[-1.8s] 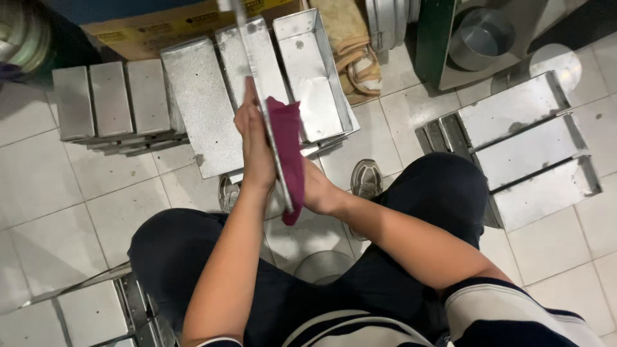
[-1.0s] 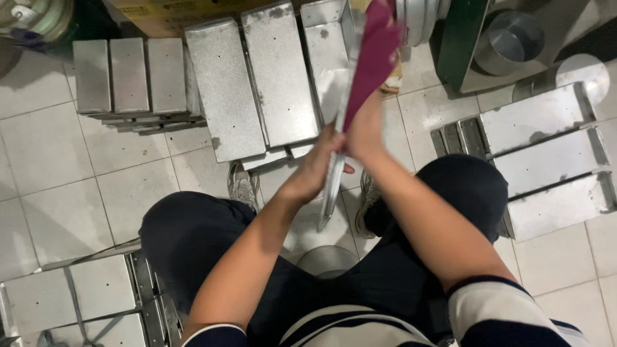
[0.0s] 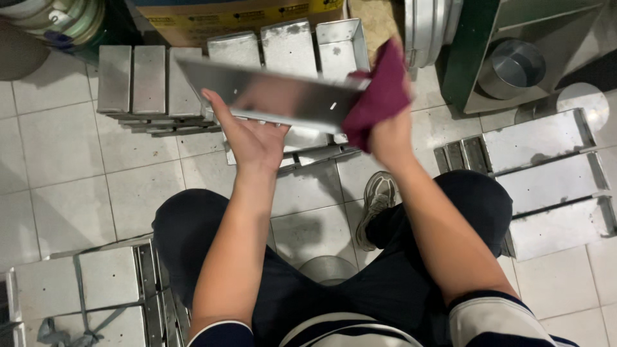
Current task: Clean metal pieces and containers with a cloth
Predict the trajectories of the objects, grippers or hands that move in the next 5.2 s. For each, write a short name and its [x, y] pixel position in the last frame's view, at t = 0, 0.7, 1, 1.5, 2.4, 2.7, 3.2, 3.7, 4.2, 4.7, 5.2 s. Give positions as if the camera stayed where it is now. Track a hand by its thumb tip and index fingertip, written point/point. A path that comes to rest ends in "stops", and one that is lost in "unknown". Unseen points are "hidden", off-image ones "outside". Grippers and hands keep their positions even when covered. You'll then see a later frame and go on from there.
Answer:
maroon cloth: [378, 94] [351, 94] [321, 115] [347, 83] [401, 242] [371, 282] [369, 283] [372, 252] [348, 182] [346, 169] [357, 158]
flat rectangular metal lid: [280, 96] [342, 161] [329, 163] [331, 168] [341, 158] [386, 174] [379, 184] [379, 167] [361, 101] [355, 81] [352, 78]
left hand: [209, 98]/[231, 104] [351, 140]/[342, 114] [334, 135]/[336, 122] [330, 127]/[342, 121] [368, 181]/[372, 171] [321, 139]/[327, 112] [307, 158]/[317, 131] [305, 153]/[317, 137] stops
right hand: [389, 93]/[385, 71] [337, 129]/[369, 72] [332, 132]/[339, 86] [364, 105]/[359, 80] [367, 208]/[374, 195] [389, 242]/[378, 233] [385, 245]/[371, 248] [384, 228]/[378, 229] [364, 157]/[355, 172] [356, 129]/[349, 159] [350, 143]/[357, 138]

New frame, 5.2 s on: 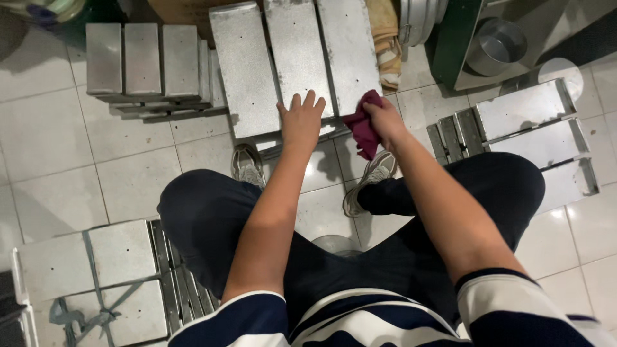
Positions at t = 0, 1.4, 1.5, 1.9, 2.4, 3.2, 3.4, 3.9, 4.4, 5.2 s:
maroon cloth: [364, 123] [598, 141] outside [588, 225] [563, 173] [616, 236] outside [444, 80] [466, 76] [481, 61]
flat rectangular metal lid: [349, 53] [565, 92] [583, 119] [576, 192] [550, 138] [577, 206] stops
three-section metal loaf pan: [299, 60] [511, 42] [538, 71] [552, 142] [505, 104] [565, 160] stops
three-section metal loaf pan: hidden [405, 94] [405, 94] [405, 94] [405, 94] [407, 91] [367, 98] [340, 97] [354, 95] [388, 73]
flat rectangular metal lid: hidden hidden hidden hidden hidden [339, 97] [310, 106] [296, 106] [303, 106] [326, 76]
left hand: [313, 121]/[323, 109] [472, 15]/outside [514, 28]/[503, 12] [547, 94]/[532, 85] [497, 66]/[479, 59] [408, 148]/[388, 133] [347, 161]/[329, 148] [307, 133]/[277, 126] [316, 128]/[280, 139] [334, 105]/[309, 112]
right hand: [358, 108]/[362, 105] [604, 116]/[615, 120] outside [596, 212]/[604, 211] [572, 161]/[582, 157] outside outside [483, 63]/[488, 71] [490, 51]/[498, 59] [522, 41]/[518, 39]

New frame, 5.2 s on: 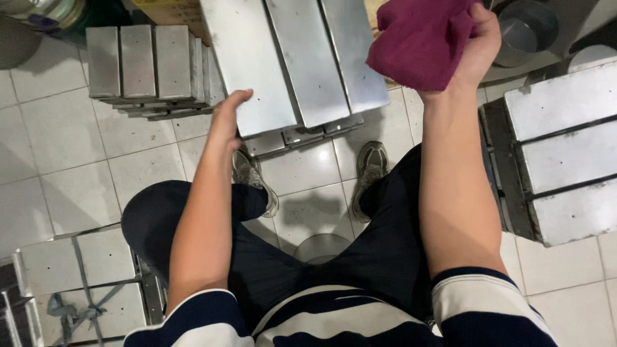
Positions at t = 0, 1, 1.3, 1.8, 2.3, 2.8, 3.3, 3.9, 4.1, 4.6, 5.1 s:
maroon cloth: [421, 40] [391, 34] [372, 37] [363, 38] [345, 75] [295, 100] [247, 75] [320, 60] [308, 78] [322, 64] [331, 64]
three-section metal loaf pan: [307, 58] [260, 52] [278, 57] [295, 76] [292, 80] [283, 86] [285, 86] [275, 88] [276, 86] [277, 84] [282, 86]
flat rectangular metal lid: [249, 63] [238, 49] [236, 61] [247, 77] [252, 84] [253, 100] [256, 105] [251, 103] [251, 100] stops
left hand: [252, 96]/[241, 103] [231, 76]/[175, 49] [225, 80]/[191, 77] [238, 96]/[222, 104] [226, 96]/[236, 106] [236, 117]/[245, 123] [245, 119]/[252, 132] [243, 114]/[226, 101] stops
right hand: [469, 12]/[464, 9] [427, 20]/[421, 21] [395, 26]/[401, 45] [363, 46]/[361, 59] [320, 92]/[327, 71] [287, 123]/[283, 104] [231, 95]/[226, 74] [304, 73]/[317, 41] [287, 102]/[297, 70] [302, 86]/[315, 57] [310, 82]/[328, 49]

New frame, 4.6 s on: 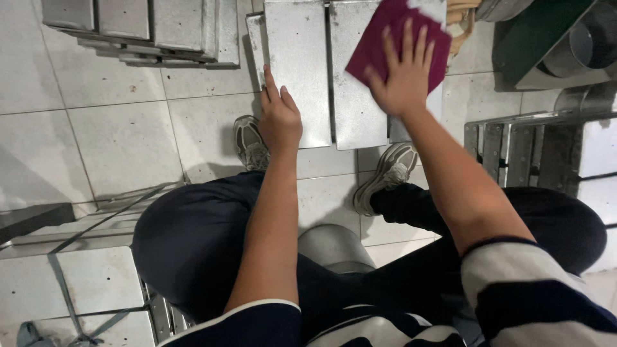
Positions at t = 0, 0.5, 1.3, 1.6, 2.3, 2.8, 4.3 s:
maroon cloth: [399, 46] [406, 46] [340, 109] [321, 80] [351, 103] [357, 86] [395, 95]
left hand: [284, 93]/[266, 71] [285, 90]/[267, 70] [273, 91]/[271, 83] [268, 91]/[278, 87] [274, 93]/[260, 84] [305, 92]/[269, 78] [307, 91]/[271, 77]
right hand: [368, 71]/[387, 32] [373, 65]/[405, 23] [309, 144]/[305, 110] [290, 123]/[286, 79] [325, 127]/[326, 92] [331, 111]/[336, 76] [370, 119]/[391, 82]

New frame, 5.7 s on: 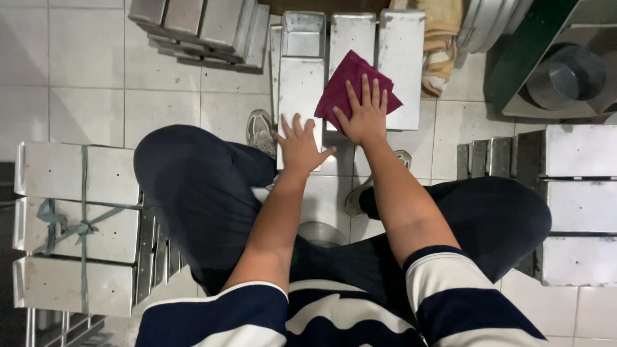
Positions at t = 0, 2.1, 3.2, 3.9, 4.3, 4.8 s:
maroon cloth: [357, 89] outside outside outside outside outside
flat rectangular metal lid: [300, 111] outside [390, 17] outside [385, 6] outside
left hand: [336, 157]/[315, 124] [358, 25]/[390, 39] [352, 47]/[389, 39] [362, 16]/outside [358, 5]/outside outside
right hand: [330, 111]/[345, 82] outside outside [377, 47]/[379, 24] [380, 12]/outside [339, 36]/outside

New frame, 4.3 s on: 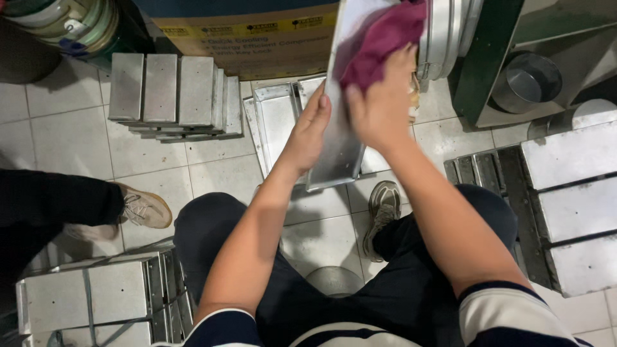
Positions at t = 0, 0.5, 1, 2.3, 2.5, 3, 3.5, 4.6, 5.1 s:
maroon cloth: [384, 43] [339, 87] [435, 22] [372, 90] [407, 58] [329, 101] [339, 85] [319, 113] [333, 104]
flat rectangular metal lid: [347, 96] [332, 82] [362, 108] [320, 85] [356, 92] [322, 131] [342, 150] [315, 113] [324, 117]
left hand: [323, 103]/[330, 84] [298, 91]/[300, 71] [343, 121]/[350, 97] [308, 97]/[270, 62] [347, 115]/[315, 71] [281, 105]/[333, 88] [311, 106]/[356, 103] [284, 97]/[327, 85] [275, 93]/[332, 81]
right hand: [343, 98]/[363, 75] [313, 139]/[314, 102] [393, 58]/[402, 45] [354, 98]/[349, 77] [399, 72]/[366, 68] [336, 127]/[325, 95] [337, 124]/[330, 95] [309, 159]/[297, 119] [314, 157]/[308, 108]

